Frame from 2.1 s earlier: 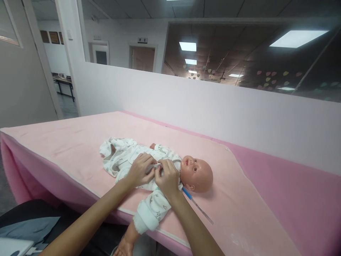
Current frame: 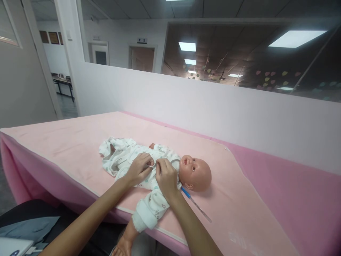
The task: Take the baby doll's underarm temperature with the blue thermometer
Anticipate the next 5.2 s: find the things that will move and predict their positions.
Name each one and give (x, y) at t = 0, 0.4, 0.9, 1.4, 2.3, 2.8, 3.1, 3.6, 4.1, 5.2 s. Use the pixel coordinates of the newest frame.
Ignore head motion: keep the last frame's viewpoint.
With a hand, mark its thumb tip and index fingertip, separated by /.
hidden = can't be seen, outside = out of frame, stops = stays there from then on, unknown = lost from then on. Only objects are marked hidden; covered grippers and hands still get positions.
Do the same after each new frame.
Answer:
left hand: (150, 166)/(151, 167) (150, 162)/(151, 161) (149, 158)/(151, 158) (139, 165)/(143, 161) (139, 167)/(143, 165) (139, 165)/(142, 165) (137, 166)/(143, 163) (138, 165)/(143, 162) (137, 165)/(143, 164) (132, 162)/(137, 161)
right hand: (159, 163)/(156, 163) (155, 165)/(154, 162) (156, 164)/(154, 162) (144, 165)/(145, 161) (146, 164)/(147, 167) stops

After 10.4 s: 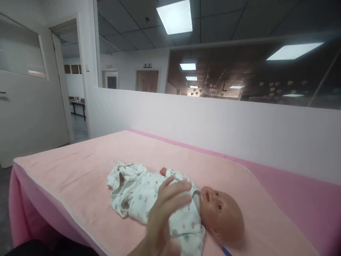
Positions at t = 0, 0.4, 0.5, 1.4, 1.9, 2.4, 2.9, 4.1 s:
blue-tipped thermometer: (228, 252) outside outside (229, 197) (247, 221) outside outside outside
left hand: (185, 196)/(188, 183) (184, 174)/(188, 175) (185, 175)/(188, 176) (186, 179)/(189, 179) (187, 181)/(190, 180) (187, 198)/(190, 198) (186, 196)/(191, 197) (185, 193)/(189, 194)

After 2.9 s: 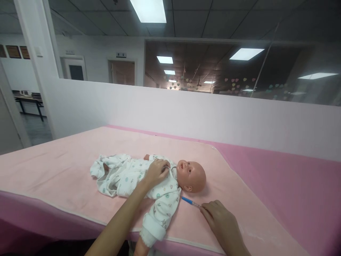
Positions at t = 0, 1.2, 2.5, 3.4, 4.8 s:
left hand: (166, 168)/(170, 169) (165, 166)/(168, 166) (165, 165)/(167, 167) (166, 166)/(167, 168) (154, 176)/(158, 175)
right hand: (206, 206)/(204, 210) (167, 170)/(165, 163) (167, 170)/(165, 167) (167, 170)/(166, 166) (159, 178)/(158, 178)

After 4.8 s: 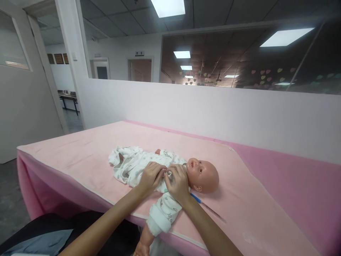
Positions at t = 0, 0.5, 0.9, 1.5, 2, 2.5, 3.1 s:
left hand: (163, 170)/(167, 170) (163, 172)/(168, 169) (163, 173)/(168, 167) (163, 170)/(166, 167) (157, 170)/(156, 167) (148, 165)/(151, 165) (154, 168)/(155, 167)

